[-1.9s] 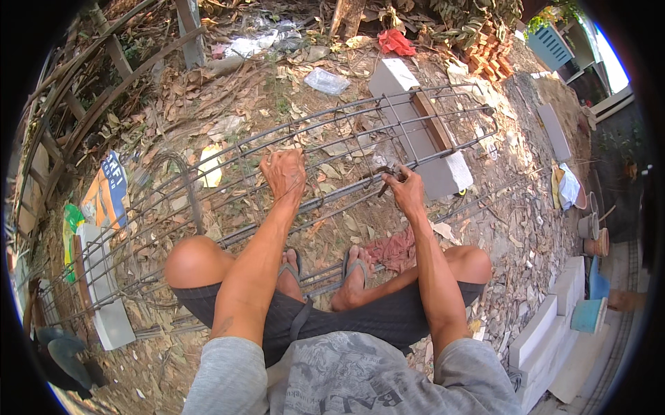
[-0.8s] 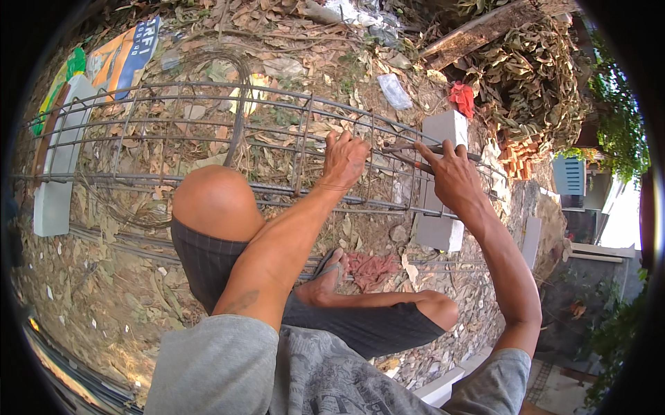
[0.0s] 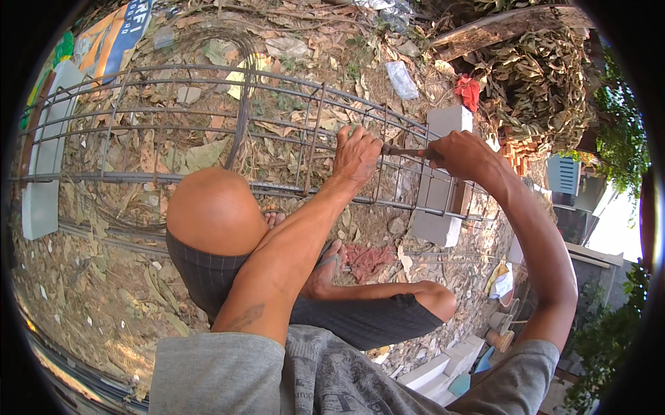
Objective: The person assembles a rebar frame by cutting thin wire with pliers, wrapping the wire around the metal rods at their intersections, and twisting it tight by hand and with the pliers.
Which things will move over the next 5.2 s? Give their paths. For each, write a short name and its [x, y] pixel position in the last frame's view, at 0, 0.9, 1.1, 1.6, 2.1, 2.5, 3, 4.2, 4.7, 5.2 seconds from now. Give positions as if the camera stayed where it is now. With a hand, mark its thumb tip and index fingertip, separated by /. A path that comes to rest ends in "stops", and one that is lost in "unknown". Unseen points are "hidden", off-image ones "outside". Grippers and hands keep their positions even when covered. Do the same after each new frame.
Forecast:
rusty metal pliers: [414, 153] [414, 159] [411, 159] [417, 166] [415, 155] [421, 167] [421, 158] [418, 162] [425, 163] [445, 170]
left hand: [373, 149]/[377, 148] [371, 148]/[376, 149] [369, 148]/[374, 149] [370, 148]/[375, 149] [372, 149]/[376, 146] [372, 150]/[378, 146] [372, 148]/[377, 143] [369, 147]/[374, 146] [372, 148]/[375, 145] [438, 161]/[419, 152]
right hand: [432, 158]/[440, 157] [441, 181]/[440, 151] [431, 176]/[440, 156] [425, 177]/[438, 187] [432, 169]/[453, 155] [436, 187]/[443, 167] [435, 172]/[450, 177] [446, 187]/[443, 157] [442, 177]/[452, 186] [444, 191]/[441, 190]

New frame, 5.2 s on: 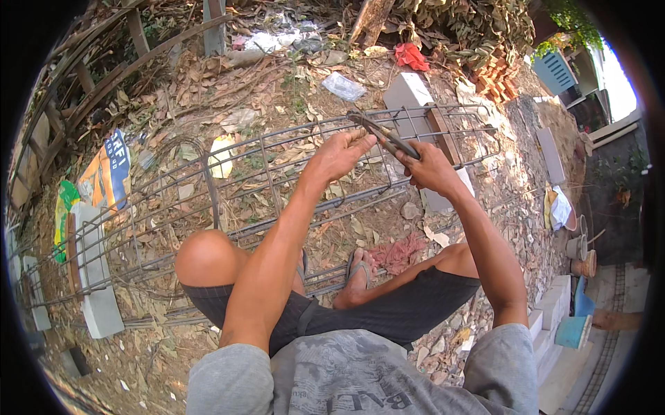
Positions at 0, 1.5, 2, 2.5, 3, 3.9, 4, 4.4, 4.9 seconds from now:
rusty metal pliers: [384, 137] [373, 187] [359, 195] stops
coil of thin tie wire: [177, 202] [180, 214] [169, 217] [159, 237] [102, 267] hidden hidden [95, 261] [87, 259]
left hand: [365, 134]/[357, 137] [219, 218]/[213, 214] [192, 223]/[197, 223] [180, 235]/[189, 235] [83, 282]/[94, 270] unknown
right hand: [398, 154]/[399, 155] [368, 189]/[375, 176] [262, 171]/[258, 167] [206, 189]/[210, 196] [462, 96]/[459, 75] [501, 161]/[499, 152] [507, 161]/[503, 154] [514, 207]/[512, 202] [448, 251]/[453, 246]

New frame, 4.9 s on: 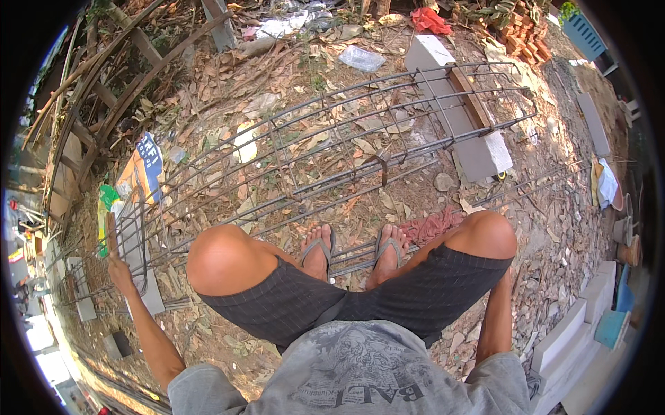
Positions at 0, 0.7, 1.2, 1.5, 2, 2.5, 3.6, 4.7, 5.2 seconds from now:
coil of thin tie wire: [127, 244] [141, 234] stops
strand of thin tie wire: hidden hidden hidden hidden hidden hidden [258, 206] [312, 202] [335, 189]
left hand: [111, 254]/[114, 254] [212, 291]/[214, 288] [247, 284]/[249, 283] [224, 347]/[229, 347] [182, 316]/[188, 316] [219, 302]/[225, 302] [258, 226]/[268, 217] [301, 181]/[299, 189] [304, 181]/[307, 188]
right hand: [488, 227]/[495, 222] [403, 265]/[416, 255] [375, 256]/[390, 248] [378, 239]/[400, 233] [390, 229]/[403, 231] [432, 285]/[439, 281] [257, 174]/[249, 185] [328, 215]/[324, 213] [370, 186]/[381, 196]

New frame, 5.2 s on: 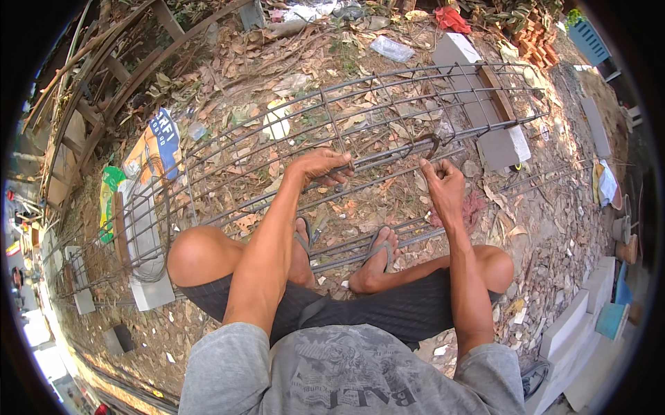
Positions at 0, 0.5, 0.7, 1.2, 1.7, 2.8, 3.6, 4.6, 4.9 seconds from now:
strand of thin tie wire: [384, 164] [377, 169] [368, 152] [358, 150] [356, 156] [359, 177] [352, 175] [363, 162] [361, 166]
left hand: [353, 154]/[349, 164] [357, 158]/[349, 170] [355, 159]/[346, 168] [359, 156]/[352, 161] [357, 158]/[349, 165] [357, 156]/[349, 163] [364, 161]/[357, 162] [368, 158]/[352, 166] [370, 157]/[355, 164]
right hand: [422, 161]/[427, 173] [392, 172]/[397, 178] [382, 152]/[385, 153] [363, 154]/[363, 151] [358, 154]/[365, 161] [368, 191]/[370, 182] [343, 183]/[346, 171] [355, 172]/[361, 167] [346, 170]/[351, 163]

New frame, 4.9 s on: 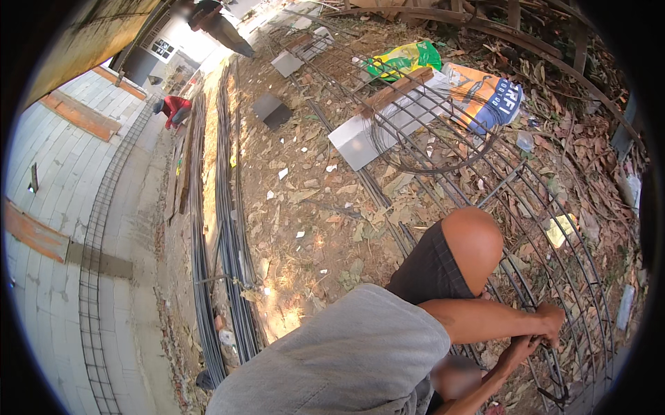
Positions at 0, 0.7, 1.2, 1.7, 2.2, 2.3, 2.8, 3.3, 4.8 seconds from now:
rusty metal pliers: [556, 394] [556, 394] [556, 394] [556, 394] [556, 394] [556, 394] [556, 394] [556, 394] [500, 385]
strand of thin tie wire: [540, 338] [544, 350] [558, 324] [558, 329] [548, 350] [547, 348] [539, 345] stops
right hand: [537, 329]/[540, 325] [530, 343]/[537, 340] [571, 312]/[572, 318] [567, 319]/[560, 333] [571, 336]/[559, 340] [563, 347]/[552, 349] [536, 353]/[541, 350] [540, 348]/[538, 342] [497, 378]/[494, 371]

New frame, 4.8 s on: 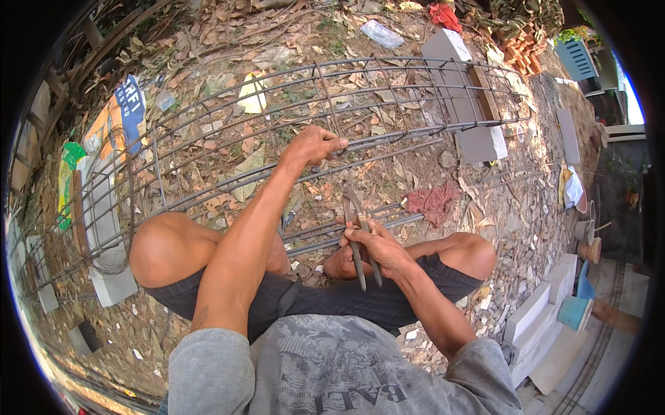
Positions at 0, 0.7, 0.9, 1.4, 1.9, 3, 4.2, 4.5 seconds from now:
rusty metal pliers: [356, 226] [358, 197] [367, 189] [372, 191] [373, 193] [369, 194] [373, 179] [361, 195]
right hand: [356, 219]/[348, 219] [358, 199]/[356, 184] [365, 194]/[365, 177] [363, 199]/[368, 199] [384, 183]/[369, 205] [362, 220]/[365, 209] [380, 201]/[396, 184] [371, 203]/[355, 215]

